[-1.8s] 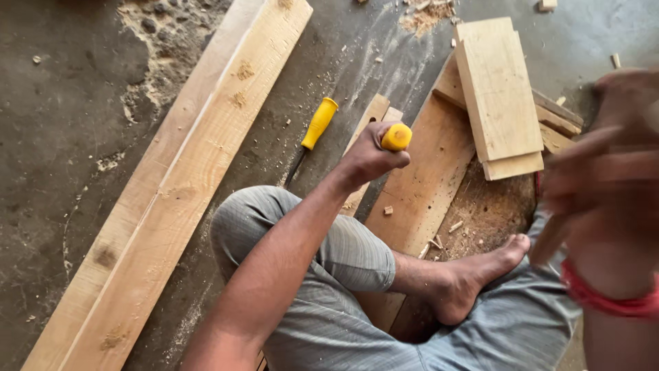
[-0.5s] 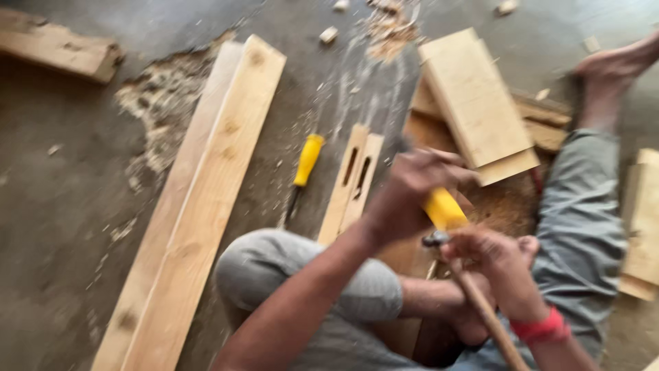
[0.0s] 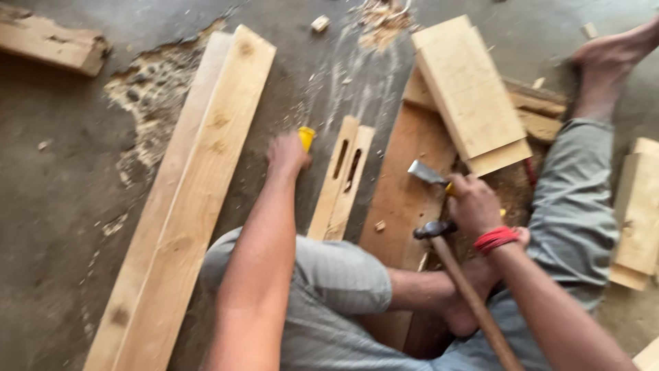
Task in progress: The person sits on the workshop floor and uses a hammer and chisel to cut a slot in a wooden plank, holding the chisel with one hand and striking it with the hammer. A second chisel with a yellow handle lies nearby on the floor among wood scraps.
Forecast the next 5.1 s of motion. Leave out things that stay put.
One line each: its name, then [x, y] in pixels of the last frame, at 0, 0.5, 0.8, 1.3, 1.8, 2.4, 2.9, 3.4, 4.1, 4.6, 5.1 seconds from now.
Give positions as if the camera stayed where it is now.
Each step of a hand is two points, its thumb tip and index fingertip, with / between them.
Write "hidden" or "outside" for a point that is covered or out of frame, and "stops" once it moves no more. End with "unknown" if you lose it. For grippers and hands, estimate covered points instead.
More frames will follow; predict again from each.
hammer with wooden handle: [463, 286] [459, 280] [461, 261] [453, 223] [590, 132] [428, 184] [450, 263] [444, 261] [446, 252] [394, 171] [416, 176]
narrow chisel with yellow handle: [299, 149] [326, 131] [346, 145] [350, 145] [360, 164] [360, 164] [374, 186] [324, 144] [346, 161] [342, 170] [356, 167]
left hand: [306, 159]/[295, 138] [351, 124]/[341, 118] [365, 151]/[358, 145] [375, 145]/[368, 146] [372, 177]/[368, 171] [377, 169]/[371, 156] [394, 196]/[387, 184] [352, 129]/[348, 131] [377, 177]/[373, 175] [375, 172]/[366, 168] [379, 184]/[376, 180]
right hand: [450, 196]/[450, 177] [433, 255]/[444, 229] [446, 252]/[443, 205] [434, 234]/[432, 215] [471, 142]/[483, 122] [418, 199]/[425, 196] [437, 271]/[437, 272] [429, 262]/[431, 264] [426, 250]/[429, 252] [398, 172]/[393, 168] [410, 177]/[421, 175]

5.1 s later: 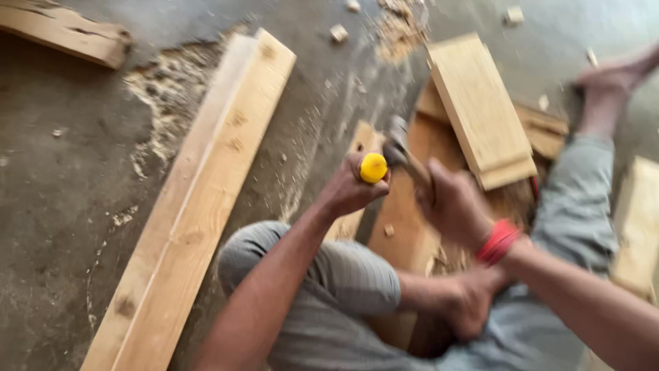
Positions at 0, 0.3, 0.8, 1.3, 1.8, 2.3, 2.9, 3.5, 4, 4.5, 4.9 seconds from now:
hammer with wooden handle: [424, 183] [468, 261] [452, 279] [453, 267] [416, 187] [440, 185] [442, 266] stops
narrow chisel with yellow handle: [372, 171] [384, 137] [344, 182] [379, 177] [378, 173] [362, 158] [343, 220] [351, 152] [388, 108] [392, 122] [382, 109]
left hand: [387, 190]/[384, 186] [405, 149]/[401, 147] [370, 196]/[369, 193] [392, 187]/[394, 176] [391, 185]/[393, 177] [377, 177]/[381, 169] [348, 231]/[358, 220] [363, 167]/[370, 158] [406, 114]/[400, 120] [418, 129]/[407, 130] [407, 109]/[402, 113]
right hand: [418, 185]/[430, 183] [451, 261]/[453, 261] [436, 274]/[438, 281] [439, 263]/[445, 262] [420, 208]/[416, 195] [432, 198]/[431, 192] [434, 276]/[432, 277] [431, 267]/[434, 272] [433, 268]/[435, 274] [432, 272]/[432, 275] [432, 275]/[437, 282]

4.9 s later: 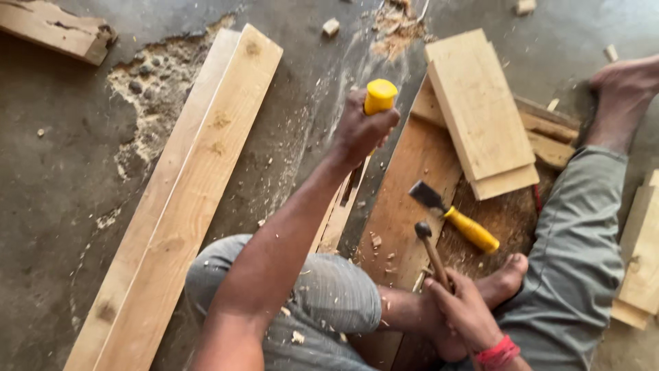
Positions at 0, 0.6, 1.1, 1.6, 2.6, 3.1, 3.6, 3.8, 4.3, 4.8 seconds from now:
hammer with wooden handle: [441, 274] [438, 278] [496, 159] [525, 72] [506, 212] [533, 176] [533, 90] [445, 142] [457, 115] [486, 119]
narrow chisel with yellow handle: [375, 111] [386, 118] [379, 117] [380, 122] [382, 115] [391, 112] [396, 125] [380, 129] [379, 137] [376, 136]
left hand: [402, 111]/[396, 116] [403, 119]/[395, 117] [398, 124]/[393, 123] [396, 128]/[389, 133] [397, 126]/[387, 128] [413, 115]/[406, 116] [410, 130]/[404, 134] [396, 134]/[389, 137] [395, 138]/[389, 141] [393, 139]/[390, 147]
right hand: [427, 283]/[433, 290] [425, 284]/[431, 291] [483, 187]/[476, 171] [513, 62]/[507, 64] [484, 218]/[482, 213] [512, 191]/[508, 180] [508, 101]/[512, 96] [456, 141]/[449, 137] [458, 129]/[445, 124] [465, 138]/[465, 138]

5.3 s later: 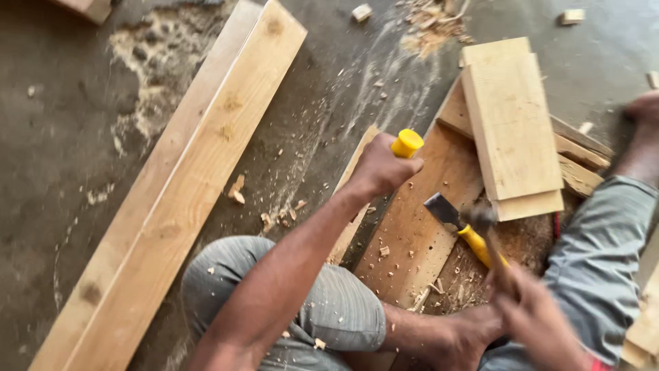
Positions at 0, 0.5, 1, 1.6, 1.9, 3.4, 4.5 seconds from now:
hammer with wooden handle: [502, 273] [448, 309] [459, 292] [502, 157] [521, 209] [454, 266] [439, 285]
narrow chisel with yellow handle: [402, 150] [405, 99] [424, 125] [405, 140] [403, 146] [375, 157] [370, 212]
left hand: [420, 158]/[411, 164] [420, 125]/[409, 127] [444, 133]/[434, 132] [417, 152]/[411, 156] [438, 136]/[427, 144] [394, 171]/[393, 165] [394, 228]/[380, 216]
right hand: [496, 288]/[495, 282] [435, 330]/[435, 319] [451, 305]/[453, 299] [457, 152]/[463, 155] [506, 219]/[504, 216] [447, 274]/[446, 271] [425, 293]/[432, 293]

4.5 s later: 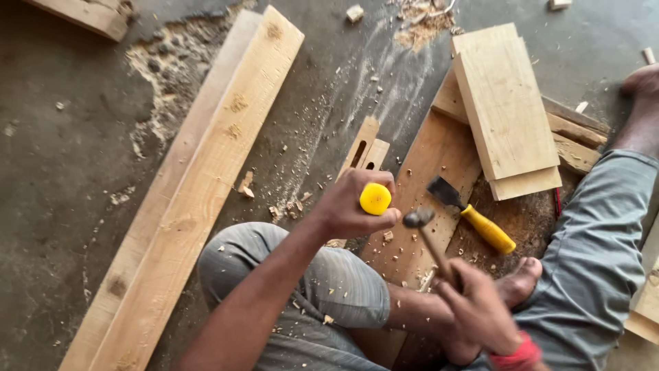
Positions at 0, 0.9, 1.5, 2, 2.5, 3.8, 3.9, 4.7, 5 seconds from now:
hammer with wooden handle: [448, 273] [487, 272] [437, 273] [437, 273] [510, 137] [464, 155] [483, 147] [515, 105] [494, 115]
narrow chisel with yellow handle: [373, 200] [390, 131] [364, 149] [402, 124] [397, 136] [397, 138] [398, 144] [404, 131] [392, 135]
left hand: [396, 214]/[383, 203] [416, 134]/[411, 139] [390, 158]/[387, 152] [418, 137]/[414, 128] [414, 137]/[401, 129] [412, 147]/[405, 145] [414, 150]/[408, 152] [418, 138]/[410, 138] [408, 140]/[399, 139]
right hand: [434, 282]/[441, 282] [469, 270]/[470, 278] [422, 277]/[428, 284] [427, 285]/[430, 287] [497, 139]/[488, 133] [453, 158]/[457, 157] [471, 170]/[476, 167] [488, 124]/[486, 118] [465, 138]/[459, 137]

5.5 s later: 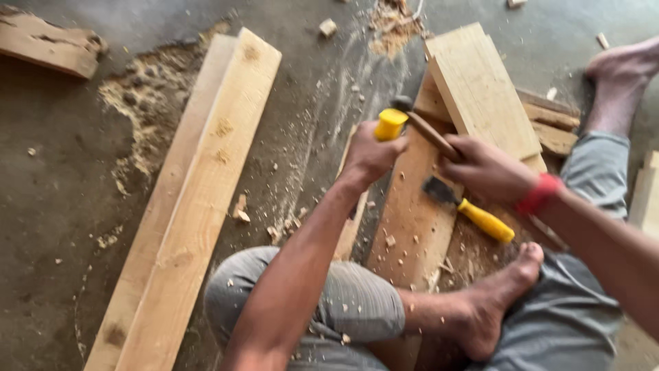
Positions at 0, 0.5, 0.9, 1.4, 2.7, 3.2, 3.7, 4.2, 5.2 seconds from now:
hammer with wooden handle: [458, 157] [464, 274] [457, 276] [443, 275] [467, 285] [464, 282] [435, 256] [435, 256] [452, 274]
narrow chisel with yellow handle: [385, 133] [302, 90] [364, 115] [367, 127] [269, 103] [182, 125] [220, 355] outside [350, 130]
pair of narrow slotted planks: [351, 222] [351, 222] [351, 222] [351, 222] [351, 222] [351, 222] [336, 187] [352, 189] [364, 219]
left hand: [408, 137]/[400, 136] [336, 89]/[327, 93] [396, 118]/[388, 125] [388, 132]/[388, 137] [290, 92]/[265, 103] [240, 108]/[210, 107] [229, 319]/[231, 322] [258, 335]/[257, 339] [386, 141]/[372, 137]
right hand: [445, 169]/[452, 169] [461, 297]/[455, 291] [450, 287]/[450, 282] [431, 282]/[438, 279] [352, 209]/[350, 160] [406, 253]/[405, 246] [314, 206]/[330, 226] [328, 208]/[338, 222] [422, 243]/[446, 244]

